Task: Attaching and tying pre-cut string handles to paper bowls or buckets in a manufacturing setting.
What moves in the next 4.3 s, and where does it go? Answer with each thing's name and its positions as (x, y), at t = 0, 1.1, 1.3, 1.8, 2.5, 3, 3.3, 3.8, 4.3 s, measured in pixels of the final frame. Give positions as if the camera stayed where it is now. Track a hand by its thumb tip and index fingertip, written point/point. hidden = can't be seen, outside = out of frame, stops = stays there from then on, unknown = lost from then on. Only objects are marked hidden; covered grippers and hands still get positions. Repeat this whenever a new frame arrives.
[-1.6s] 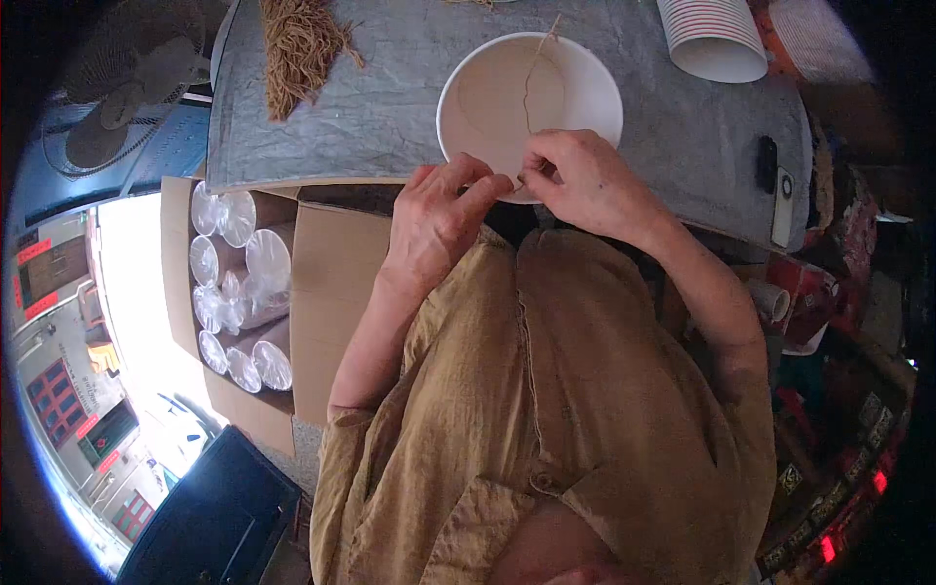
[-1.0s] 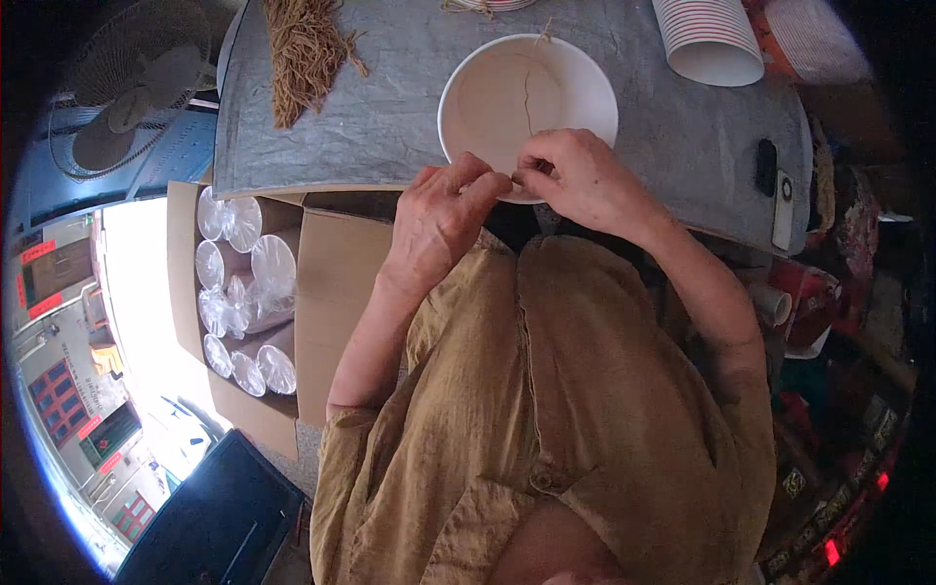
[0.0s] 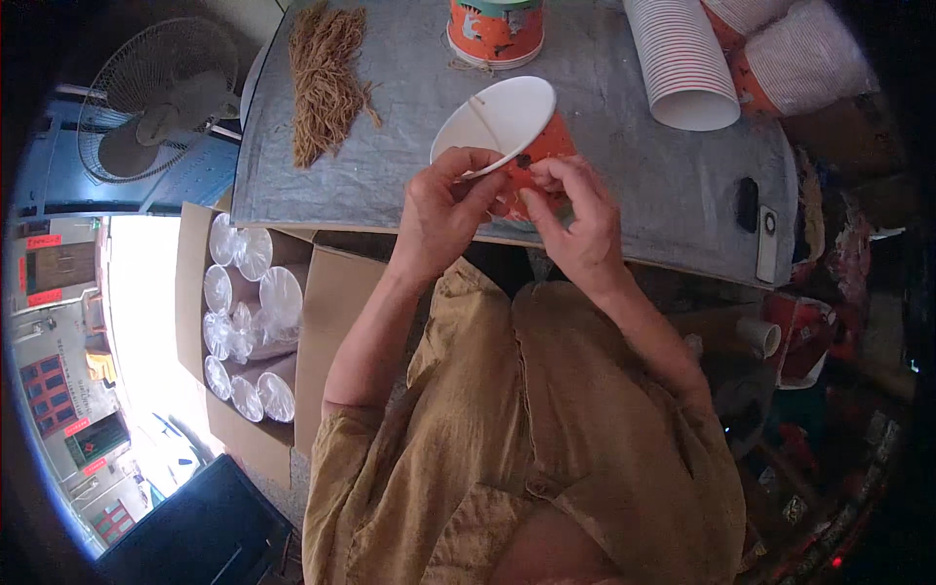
orange printed paper bucket: (512, 139) (517, 132) (521, 132) (526, 139) (521, 128) (493, 118) stops
brown twine string: (490, 132) (492, 126) (495, 130) (500, 150) (500, 150) (494, 163) (511, 172) (499, 158) (494, 149)
left hand: (496, 178)/(500, 167) (521, 180)/(524, 167) (525, 185)/(530, 173) (532, 207)/(541, 197) (529, 194)/(530, 180) (504, 195)/(499, 183) (539, 226)/(547, 224) (542, 230)/(546, 227) (522, 164)/(482, 183)
right hand: (529, 193)/(541, 171) (570, 189)/(569, 190) (576, 202)/(574, 198) (556, 213)/(573, 199) (560, 195)/(567, 188) (582, 234)/(581, 231) (578, 245)/(570, 246) (553, 241)/(550, 250) (564, 238)/(565, 230)

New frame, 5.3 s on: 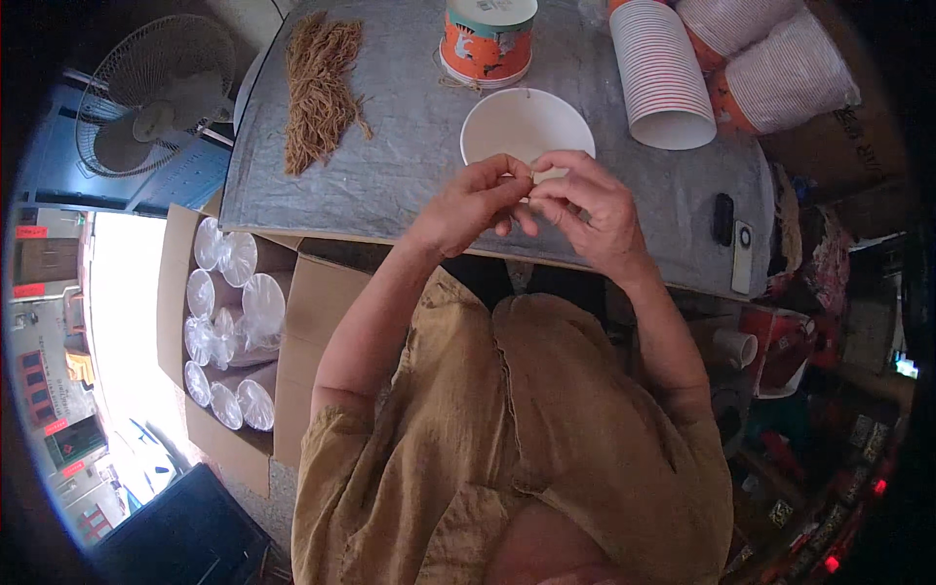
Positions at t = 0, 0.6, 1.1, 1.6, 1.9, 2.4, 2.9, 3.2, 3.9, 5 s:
brown twine string: (532, 178) (539, 194) (553, 154) (572, 160) (576, 156) (579, 155) (582, 158) (526, 195) (571, 169) (548, 186)
left hand: (527, 180)/(531, 188) (523, 199)/(532, 202) (531, 205)/(540, 212) (520, 210)/(527, 213) (517, 209)/(523, 209) (521, 204)/(520, 199) (517, 203)/(516, 192) (509, 196)/(505, 193) (519, 196)/(519, 192) (529, 204)/(531, 200)
right hand: (545, 199)/(543, 189) (549, 199)/(548, 198) (565, 191)/(561, 202) (555, 186)/(552, 196) (551, 189)/(548, 194) (537, 184)/(537, 191) (534, 188)/(543, 201) (549, 184)/(542, 181) (536, 204)/(539, 195) (557, 179)/(549, 187)

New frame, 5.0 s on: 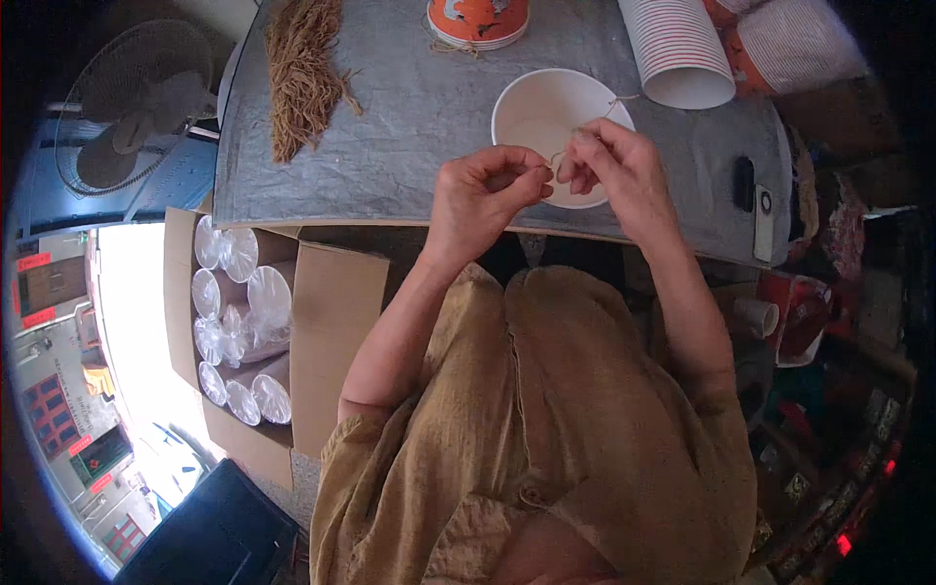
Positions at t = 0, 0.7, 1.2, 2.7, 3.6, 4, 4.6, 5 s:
orange printed paper bucket: (559, 129) (559, 129) (559, 129) (559, 129) (559, 129) (559, 129) (582, 129) (596, 71)
brown twine string: (560, 152) (555, 168) (603, 126) (604, 123) (562, 161) (569, 154) (499, 98) (447, 63)
left hand: (541, 173)/(542, 168) (542, 180)/(538, 175) (540, 181)/(536, 176) (541, 172)/(539, 170) (545, 173)/(550, 158) (550, 167)/(547, 164) (565, 185)/(565, 170) (489, 114)/(505, 110)
right hand: (570, 144)/(561, 153) (560, 169)/(553, 168) (559, 179)/(559, 181) (559, 165)/(555, 169) (574, 145)/(570, 149) (582, 154)/(586, 155) (622, 95)/(614, 82) (662, 141)/(690, 40)

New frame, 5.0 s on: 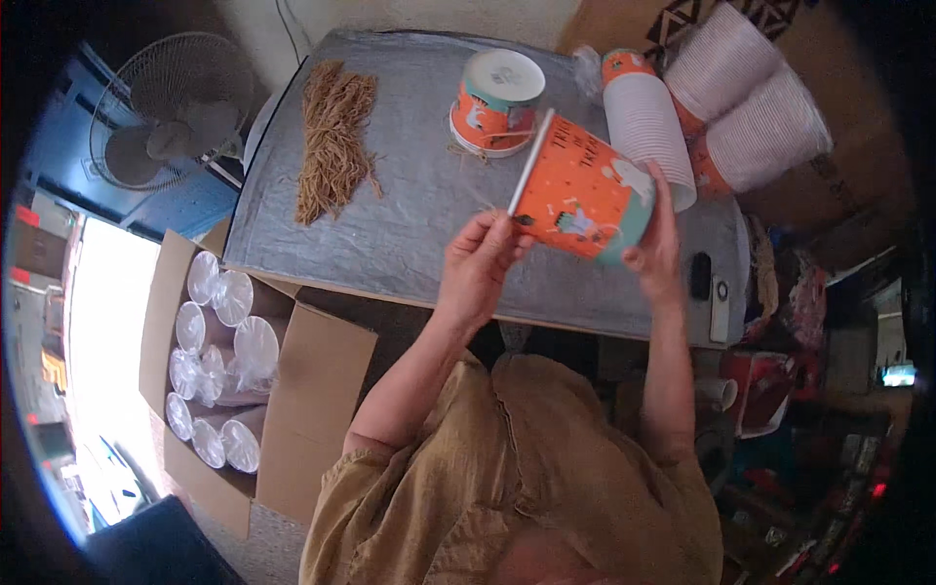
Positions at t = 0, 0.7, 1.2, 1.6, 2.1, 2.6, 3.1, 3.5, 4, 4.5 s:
orange printed paper bucket: (582, 190) (596, 64) (536, 62) (507, 78) (496, 85) (489, 97) (488, 101) (488, 101) stops
brown twine string: (471, 173) (529, 106) (482, 108) (456, 121) (459, 136) (466, 148) (473, 152) (479, 154) hidden hidden
left hand: (498, 219)/(510, 218) (453, 61)/(470, 42) (445, 79)/(458, 68) (444, 91)/(450, 85) (449, 117)/(447, 115) (451, 126)/(446, 118) (466, 150)/(463, 145) (473, 156)/(470, 149) (464, 149)/(461, 146) (453, 188)/(453, 183)
right hand: (626, 247)/(657, 163) (635, 72)/(635, 31) (561, 41)/(556, 4) (527, 66)/(514, 19) (491, 68)/(501, 20) (485, 86)/(496, 36) (482, 89)/(495, 43) (485, 90)/(492, 46) (485, 96)/(496, 48) (624, 193)/(619, 193)

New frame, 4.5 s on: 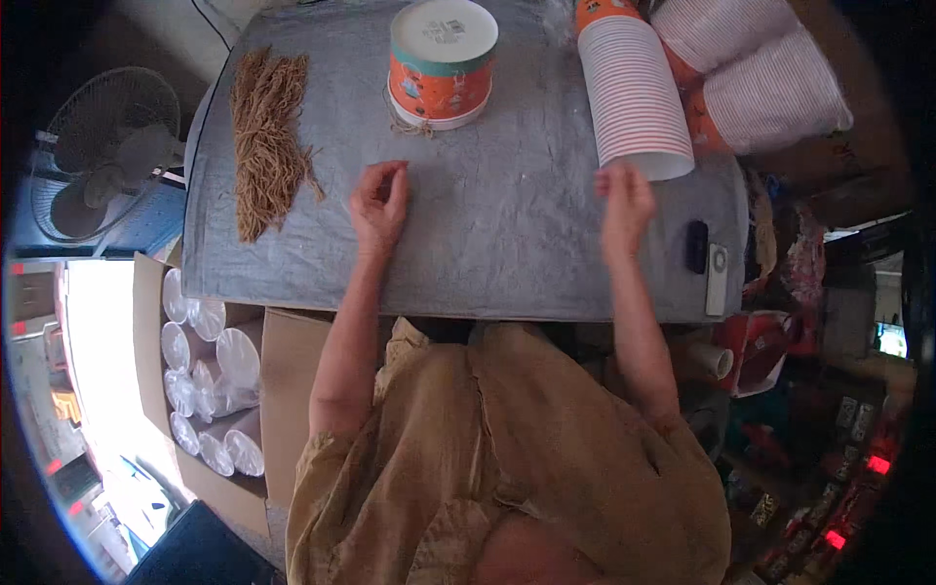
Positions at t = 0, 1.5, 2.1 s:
orange printed paper bucket: (649, 164) (650, 175) (529, 201)
left hand: (403, 173)/(403, 166) (641, 149)/(635, 141) (449, 199)/(464, 199)
right hand: (608, 164)/(601, 163) (665, 179)/(659, 179) (525, 281)/(529, 268)

